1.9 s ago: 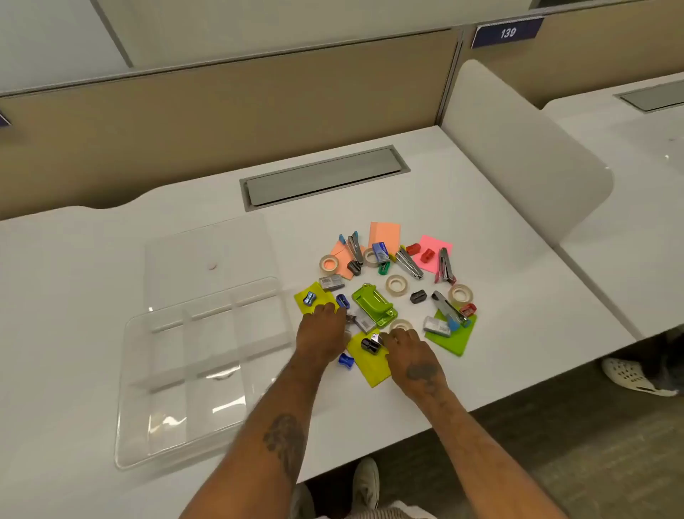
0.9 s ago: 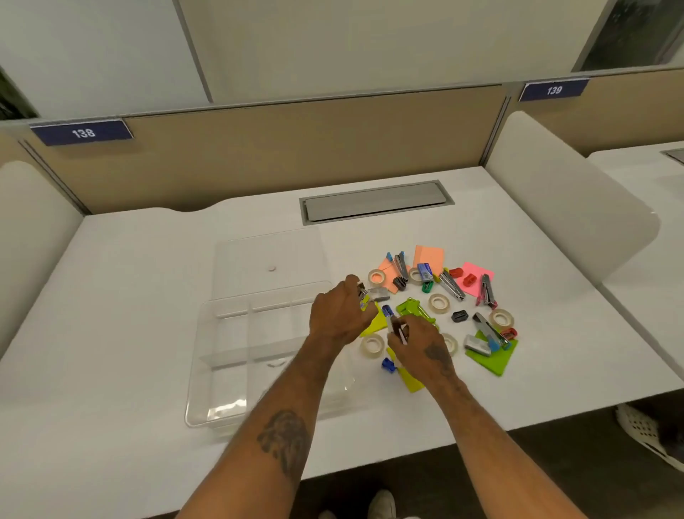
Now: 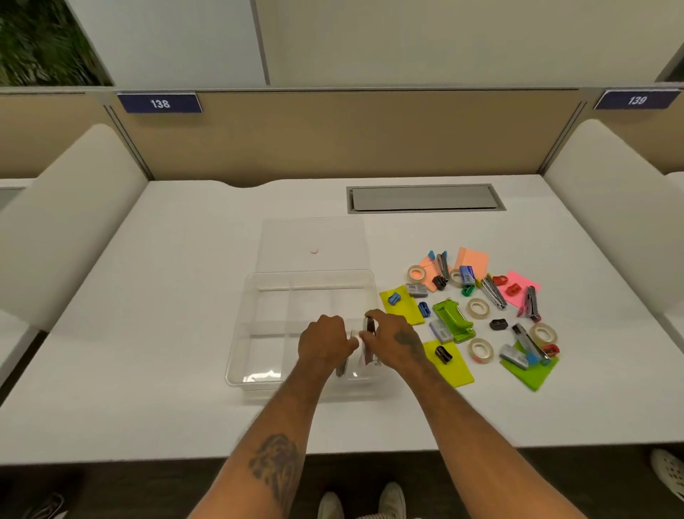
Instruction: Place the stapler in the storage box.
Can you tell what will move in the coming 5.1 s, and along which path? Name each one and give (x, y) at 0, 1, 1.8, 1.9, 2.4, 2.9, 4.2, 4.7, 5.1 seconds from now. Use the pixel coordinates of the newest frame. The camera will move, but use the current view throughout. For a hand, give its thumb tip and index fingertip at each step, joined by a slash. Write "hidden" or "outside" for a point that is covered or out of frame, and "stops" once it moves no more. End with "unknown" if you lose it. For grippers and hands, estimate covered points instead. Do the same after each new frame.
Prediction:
small silver stapler: (342, 364) hidden (353, 352) (353, 352) (353, 352) hidden hidden hidden hidden
yellow-tipped stapler: (493, 292) (493, 292) (493, 292) (499, 301) (498, 305) (479, 251) (356, 356) stops
blue-tipped stapler: (527, 342) (527, 342) (520, 333) (519, 335) (540, 312) (499, 296) (371, 356) stops
left hand: (354, 336)/(337, 335) (424, 329)/(414, 287) (483, 292)/(503, 279) (486, 291)/(504, 282) (492, 292)/(500, 286) (483, 256)/(476, 247) (356, 315)/(343, 292) (415, 299)/(399, 263) (458, 277)/(445, 246)
right hand: (362, 330)/(368, 314) (496, 355)/(514, 339) (521, 341)/(528, 339) (522, 342)/(529, 341) (535, 315)/(543, 316) (491, 291)/(503, 272) (381, 316)/(393, 299) (463, 320)/(483, 301) (509, 304)/(527, 287)

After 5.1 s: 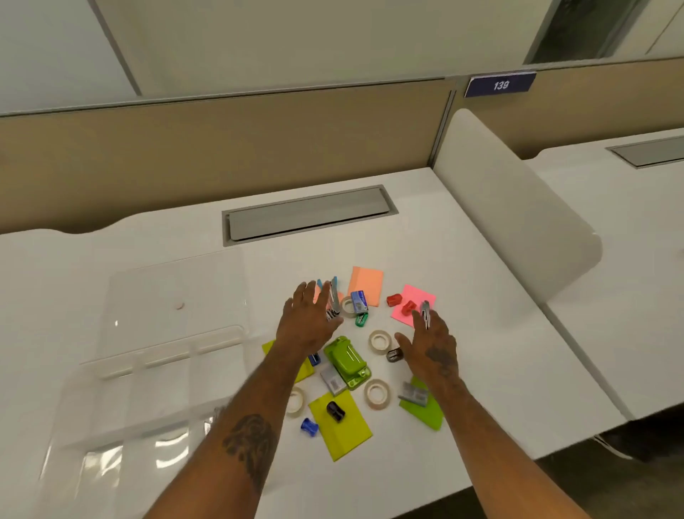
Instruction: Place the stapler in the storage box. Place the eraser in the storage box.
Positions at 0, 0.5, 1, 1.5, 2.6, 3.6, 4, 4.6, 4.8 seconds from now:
light blue stapler: (332, 295) (334, 281) (337, 276) (262, 317) hidden (198, 454) stops
pink stapler: (425, 315) (431, 312) (437, 309) (334, 330) (229, 415) stops
blue sharpener: (309, 427) (309, 427) (309, 427) (309, 427) hidden hidden hidden (191, 371) (203, 374)
black sharpener: (336, 411) (336, 411) (336, 411) (336, 411) hidden (332, 407) (327, 392) (242, 352) (232, 363)
left hand: (340, 315)/(324, 279) (345, 289)/(329, 276) (336, 285)/(332, 279) (265, 317)/(258, 305) (204, 407)/(189, 372) (297, 432)/(311, 414) (300, 421)/(306, 412) (192, 377)/(186, 365) (203, 377)/(196, 366)
right hand: (399, 333)/(417, 308) (413, 321)/(424, 300) (435, 314)/(445, 288) (326, 342)/(330, 311) (257, 406)/(269, 364) (332, 423)/(332, 399) (327, 398)/(318, 377) (233, 366)/(232, 342) (224, 365)/(225, 341)

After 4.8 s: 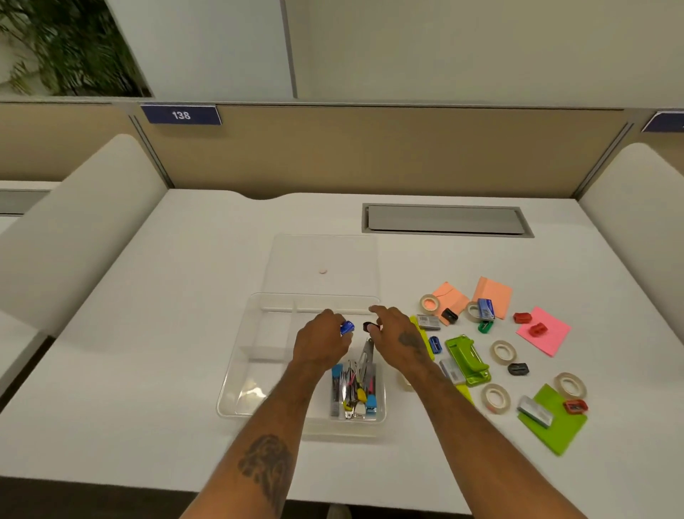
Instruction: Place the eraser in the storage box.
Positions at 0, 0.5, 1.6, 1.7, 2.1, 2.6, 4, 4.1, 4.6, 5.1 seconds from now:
pink stapler: (366, 366) (364, 368) (366, 383) stops
blue sharpener: (347, 327) (350, 343) stops
black sharpener: (369, 326) (366, 348) stops
black sharpener: (450, 316) (450, 316) (450, 316) (450, 316) (450, 316) (450, 316) (455, 304) (441, 297) (346, 323) (344, 333)
red sharpener: (538, 330) (538, 330) (538, 330) (538, 330) (538, 330) (538, 330) (531, 318) (505, 305) (376, 322) (368, 332)
left hand: (350, 329)/(342, 320) (336, 350)/(341, 328) (339, 360)/(341, 331) (347, 349)/(348, 326) (428, 333)/(417, 312) (451, 334)/(445, 319) (458, 303)/(453, 296) (447, 298)/(441, 289) (352, 333)/(348, 301) (364, 334)/(360, 302)
right hand: (372, 324)/(373, 305) (371, 344)/(368, 340) (380, 348)/(381, 351) (400, 345)/(401, 348) (515, 376)/(517, 368) (544, 355)/(541, 346) (532, 317)/(530, 304) (507, 308)/(503, 298) (374, 327)/(369, 312) (412, 331)/(412, 312)

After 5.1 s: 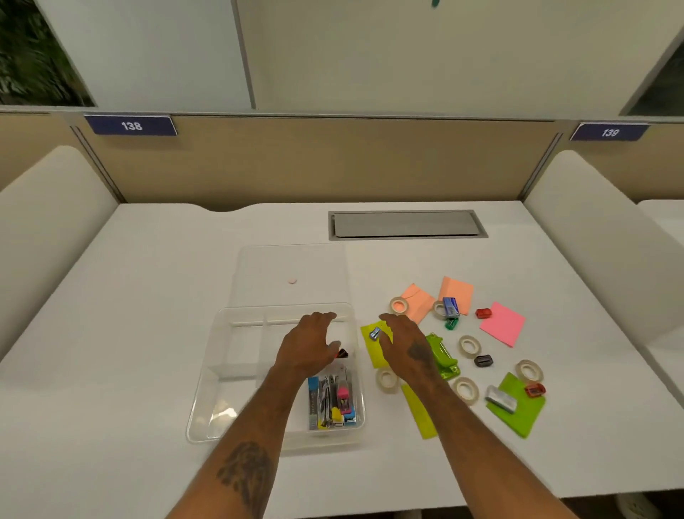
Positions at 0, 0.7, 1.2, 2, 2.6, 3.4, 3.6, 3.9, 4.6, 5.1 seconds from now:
black sharpener: (317, 342) (315, 355) stops
red sharpener: (341, 339) (332, 355) stops
blue sharpener: (407, 347) (405, 348) (403, 327) (340, 327) stops
green sharpener: (451, 323) (451, 323) (451, 323) (451, 323) (451, 323) (455, 324) (447, 319) (419, 308) (318, 330) (320, 333)
red sharpener: (483, 312) (483, 312) (483, 312) (483, 312) (483, 312) (481, 317) (481, 313) (450, 301) (344, 325) (339, 334)
left hand: (338, 340)/(332, 310) (376, 335)/(379, 325) (377, 321)/(379, 315) (331, 330)/(326, 310) (447, 324)/(433, 312) (457, 322)/(441, 320) (450, 319)/(437, 317) (428, 309)/(417, 298) (322, 330)/(316, 324) (347, 331)/(336, 314)
right hand: (384, 334)/(383, 315) (413, 347)/(402, 332) (405, 330)/(407, 314) (358, 334)/(359, 312) (488, 336)/(489, 321) (494, 318)/(484, 314) (489, 314)/(487, 299) (454, 303)/(454, 289) (344, 331)/(343, 310) (382, 335)/(383, 310)

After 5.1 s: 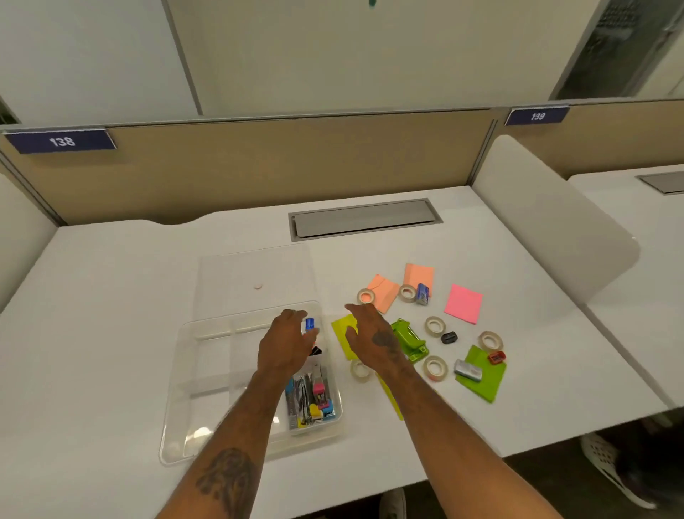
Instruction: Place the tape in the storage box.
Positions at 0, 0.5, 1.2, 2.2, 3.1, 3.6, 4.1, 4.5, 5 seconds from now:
black sharpener: (449, 337) (449, 337) (452, 340) (285, 324) (287, 342) stops
red sharpener: (496, 357) (498, 355) (500, 353) (309, 325) (309, 333) stops
roll of tape: (435, 325) (435, 325) (435, 325) (435, 325) (435, 325) (441, 326) (429, 316) (331, 335) (249, 410)
roll of tape: (491, 341) (491, 341) (491, 341) (491, 341) (491, 341) (487, 336) (469, 323) (368, 333) (279, 378)
left hand: (317, 327)/(304, 312) (432, 333)/(427, 319) (452, 341)/(447, 332) (288, 325)/(284, 316) (405, 316)/(396, 295) (447, 339)/(441, 309) (432, 325)/(427, 303) (340, 344)/(330, 320) (258, 421)/(249, 389)
right hand: (350, 327)/(349, 303) (477, 348)/(478, 331) (501, 353)/(506, 337) (305, 333)/(303, 306) (454, 333)/(458, 315) (485, 338)/(487, 323) (467, 323)/(475, 309) (358, 339)/(370, 321) (264, 395)/(272, 360)

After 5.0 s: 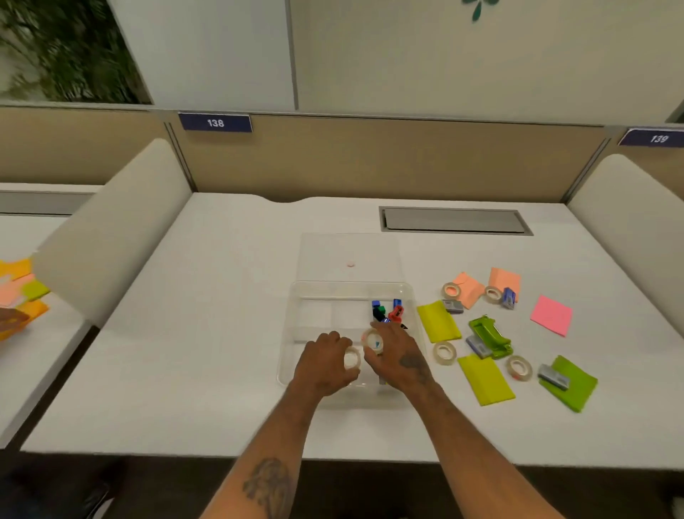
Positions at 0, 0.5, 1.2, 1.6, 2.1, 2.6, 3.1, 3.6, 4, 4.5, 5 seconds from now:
roll of tape: (372, 341) (358, 351) (358, 351) (358, 351) (358, 351) (358, 351) (358, 351) hidden hidden hidden hidden
roll of tape: (445, 352) (445, 352) (445, 352) (448, 333) (453, 307) (354, 317) (350, 344) hidden hidden hidden hidden
roll of tape: (519, 368) (519, 368) (519, 368) (515, 366) (495, 324) (379, 337) hidden hidden hidden hidden hidden
roll of tape: (452, 290) (452, 290) (452, 290) (452, 290) (452, 290) (452, 290) (452, 290) (452, 290) (452, 290) (444, 287) (434, 284)
roll of tape: (493, 293) (493, 293) (493, 293) (493, 293) (493, 293) (493, 293) (493, 293) (493, 293) (493, 293) (478, 290) (462, 287)
left hand: (358, 369)/(350, 343) (363, 360)/(350, 329) (453, 364)/(457, 336) (450, 357)/(455, 347) (456, 333)/(454, 312) (356, 329)/(356, 301) (351, 357)/(352, 327) (404, 328)/(394, 295) (462, 298)/(453, 272) (460, 295)/(456, 285) (436, 290)/(431, 271)
right hand: (366, 348)/(373, 322) (383, 341)/(391, 318) (514, 369)/(524, 350) (514, 371)/(521, 353) (492, 330)/(504, 307) (376, 348)/(377, 321) (371, 352)/(375, 323) (456, 324)/(462, 310) (498, 305)/(504, 289) (493, 297)/(488, 282) (459, 294)/(465, 277)

